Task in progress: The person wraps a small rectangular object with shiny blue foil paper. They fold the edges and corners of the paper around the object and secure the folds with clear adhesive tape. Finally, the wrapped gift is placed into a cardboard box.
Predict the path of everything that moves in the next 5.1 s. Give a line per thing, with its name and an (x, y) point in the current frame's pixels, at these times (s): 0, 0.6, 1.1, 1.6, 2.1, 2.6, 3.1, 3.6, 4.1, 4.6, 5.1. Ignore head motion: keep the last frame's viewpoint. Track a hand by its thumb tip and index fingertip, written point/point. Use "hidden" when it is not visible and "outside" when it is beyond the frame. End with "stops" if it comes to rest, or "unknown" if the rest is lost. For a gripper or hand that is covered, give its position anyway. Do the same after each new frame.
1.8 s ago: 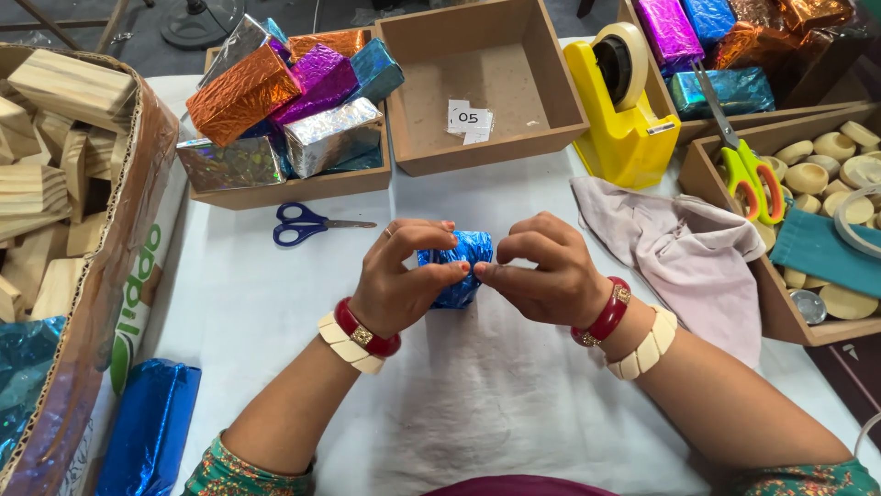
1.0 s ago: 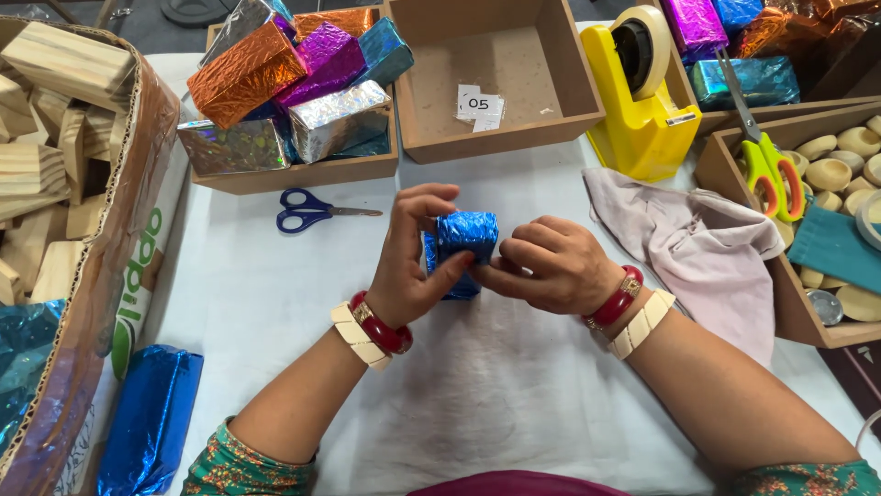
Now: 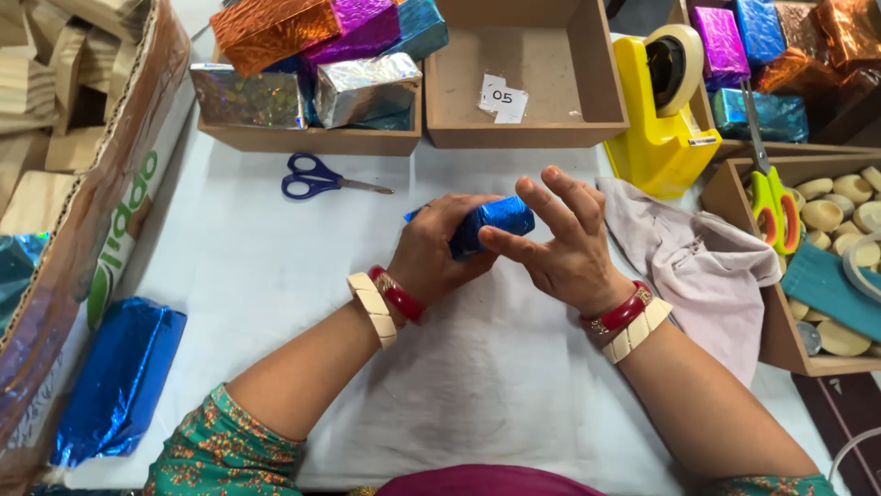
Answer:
block wrapped in shiny blue foil: (489, 225) (472, 226) (480, 225) (480, 224) (484, 223) (479, 221) (498, 213) (489, 215) (491, 215) (478, 216) (462, 216)
piece of clear adhesive tape: hidden hidden hidden (713, 107) (710, 159) (564, 219) (518, 231) (503, 244) (503, 230) (489, 233) hidden
left hand: (495, 250)/(495, 198) (483, 247)/(464, 199) (490, 245)/(473, 200) (491, 246)/(475, 204) (495, 244)/(479, 201) (491, 229)/(473, 191) (509, 239)/(477, 200) (499, 228)/(471, 196) (492, 243)/(473, 201) (487, 228)/(462, 203) (468, 217)/(446, 203)
right hand: (502, 233)/(479, 235) (702, 110)/(706, 95) (737, 109)/(728, 118) (746, 122)/(735, 126) (730, 158)/(722, 172) (588, 216)/(582, 221) (529, 223)/(531, 239) (524, 240)/(519, 250) (513, 225)/(524, 247) (494, 228)/(503, 253) (481, 238)/(496, 263)

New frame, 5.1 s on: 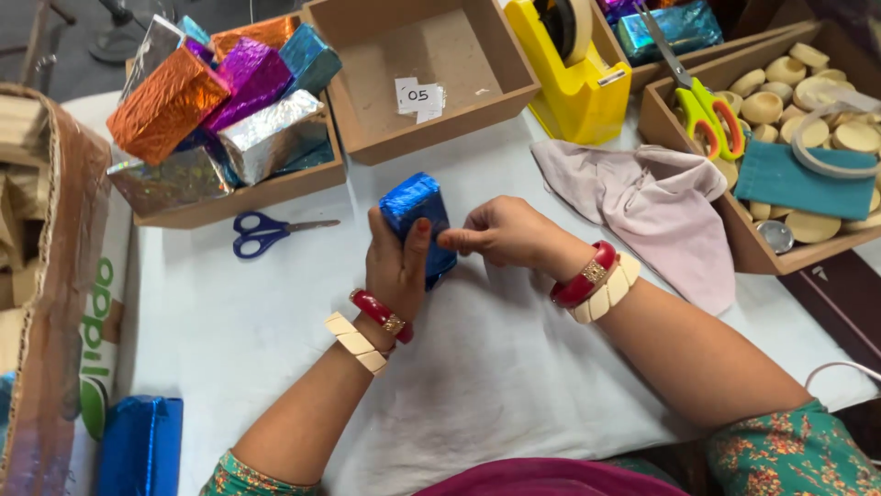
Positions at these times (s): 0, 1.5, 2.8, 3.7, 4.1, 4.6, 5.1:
block wrapped in shiny blue foil: (418, 220) (453, 225) (454, 214) (440, 221) (444, 219) (441, 218) (457, 219)
left hand: (421, 221)/(401, 212) (415, 253)/(408, 209) (435, 258)/(396, 206) (437, 209)/(427, 179) (440, 216)/(419, 194) (442, 201)/(434, 193) (442, 220)/(441, 212)
right hand: (443, 236)/(469, 255) (502, 198)/(496, 167) (456, 250)/(465, 180) (450, 244)/(470, 190) (452, 247)/(473, 193) (447, 247)/(470, 193) (465, 234)/(491, 201)

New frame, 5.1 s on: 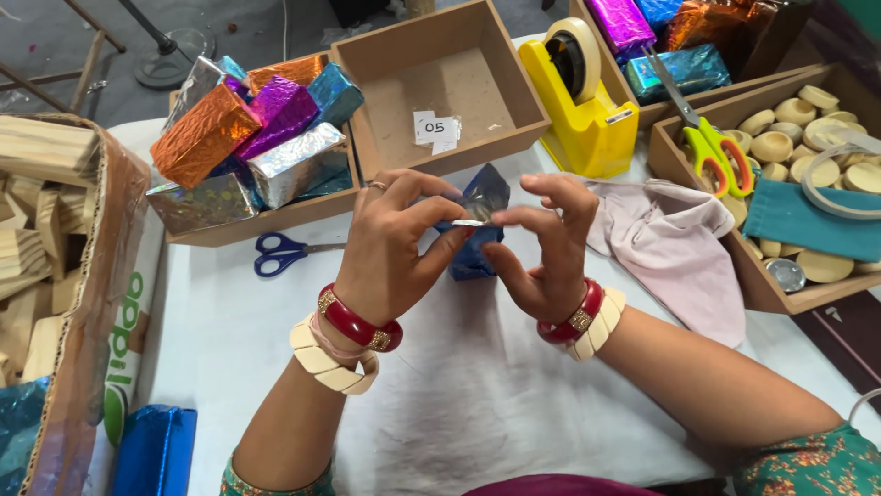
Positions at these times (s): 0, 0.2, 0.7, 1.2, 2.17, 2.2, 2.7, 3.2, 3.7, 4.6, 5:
block wrapped in shiny blue foil: (475, 231) (477, 232) (475, 232) (480, 239) (474, 235) (474, 235) (466, 253) (456, 235) (451, 242) (451, 245) (452, 250)
left hand: (460, 232)/(459, 224) (467, 228)/(461, 222) (485, 257)/(474, 243) (484, 252)/(473, 235) (479, 241)/(481, 223) (478, 238)/(478, 229) (453, 214)/(445, 225) (433, 190)/(426, 205) (456, 207)/(450, 209) (454, 209)/(448, 206) (456, 216)/(453, 206)
right hand: (483, 246)/(508, 215) (483, 229)/(500, 212) (496, 237)/(500, 230) (511, 219)/(510, 216) (496, 236)/(500, 228) (496, 234)/(500, 227) (485, 248)/(491, 256) (509, 245)/(515, 247) (599, 134)/(609, 135) (549, 184)/(543, 189) (516, 202)/(502, 190)

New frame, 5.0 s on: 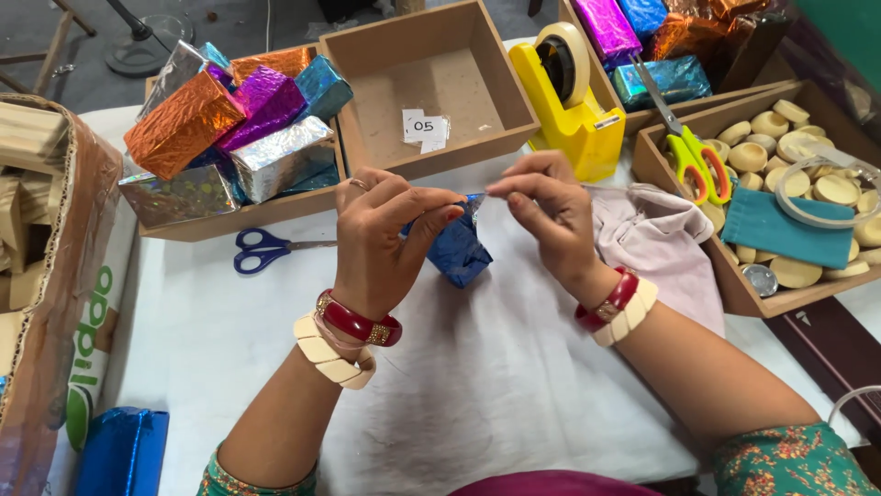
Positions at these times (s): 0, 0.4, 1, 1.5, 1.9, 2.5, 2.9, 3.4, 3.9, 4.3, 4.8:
block wrapped in shiny blue foil: (454, 244) (455, 241) (434, 252) (430, 247) (443, 257) (465, 240) (462, 234) (463, 236) (465, 247) (468, 251) (475, 253)
left hand: (459, 209)/(455, 199) (457, 204)/(453, 199) (448, 203)/(444, 199) (444, 201)/(439, 195) (459, 218)/(453, 210) (461, 250)/(441, 166) (461, 219)/(458, 192) (469, 244)/(454, 189) (473, 235)/(455, 185) (469, 235)/(472, 209) (447, 255)/(452, 202)
right hand: (514, 199)/(500, 187) (624, 131)/(604, 124) (710, 154)/(676, 132) (677, 168)/(662, 123) (646, 154)/(639, 124) (474, 254)/(475, 214) (484, 243)/(490, 215) (488, 239)/(491, 227) (516, 264)/(479, 240) (487, 248)/(484, 199) (487, 249)/(474, 218)

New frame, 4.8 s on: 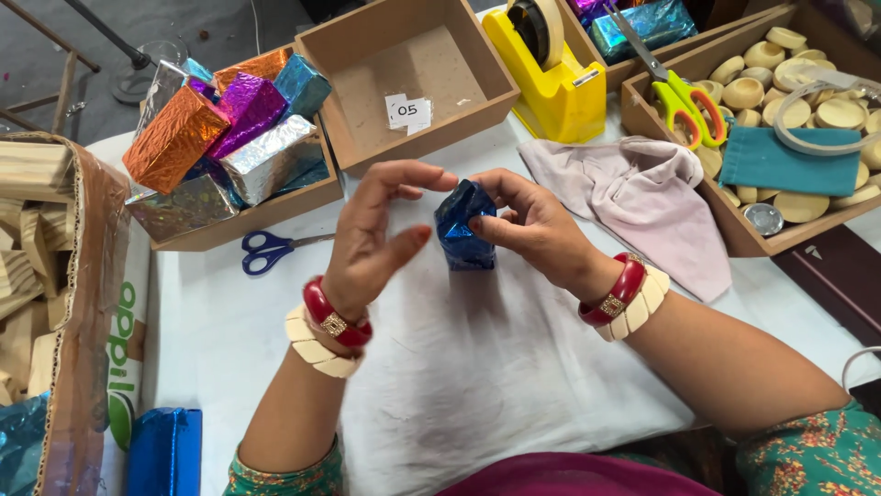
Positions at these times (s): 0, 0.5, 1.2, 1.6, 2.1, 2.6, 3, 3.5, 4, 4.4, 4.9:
left hand: (430, 231)/(429, 176) (406, 184)/(404, 171) (433, 229)/(428, 183) (426, 225)/(430, 201) (461, 241)/(458, 206) (465, 239)/(474, 207) (451, 225)/(466, 210) (454, 215)/(455, 199) (445, 203)/(445, 212) (394, 176)/(440, 167) (451, 229)/(440, 156)
right hand: (477, 221)/(462, 192) (471, 238)/(457, 209) (471, 227)/(459, 210) (472, 231)/(470, 192) (471, 227)/(479, 200) (481, 226)/(491, 211) (505, 209)/(493, 190) (483, 224)/(486, 218) (507, 238)/(462, 231) (518, 231)/(462, 220) (510, 241)/(463, 219)

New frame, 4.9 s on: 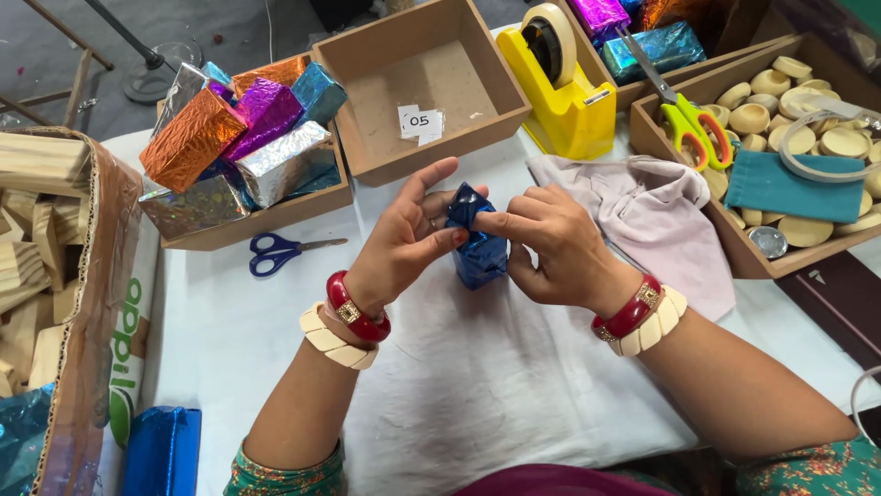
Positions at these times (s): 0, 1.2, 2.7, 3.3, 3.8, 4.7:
left hand: (464, 233)/(455, 162) (439, 205)/(455, 159) (463, 235)/(440, 164) (467, 221)/(438, 165) (461, 213)/(426, 171) (433, 195)/(433, 179)
right hand: (521, 248)/(476, 224) (520, 236)/(485, 230) (510, 223)/(507, 180) (495, 232)/(496, 207) (490, 237)/(496, 218) (474, 262)/(472, 228)

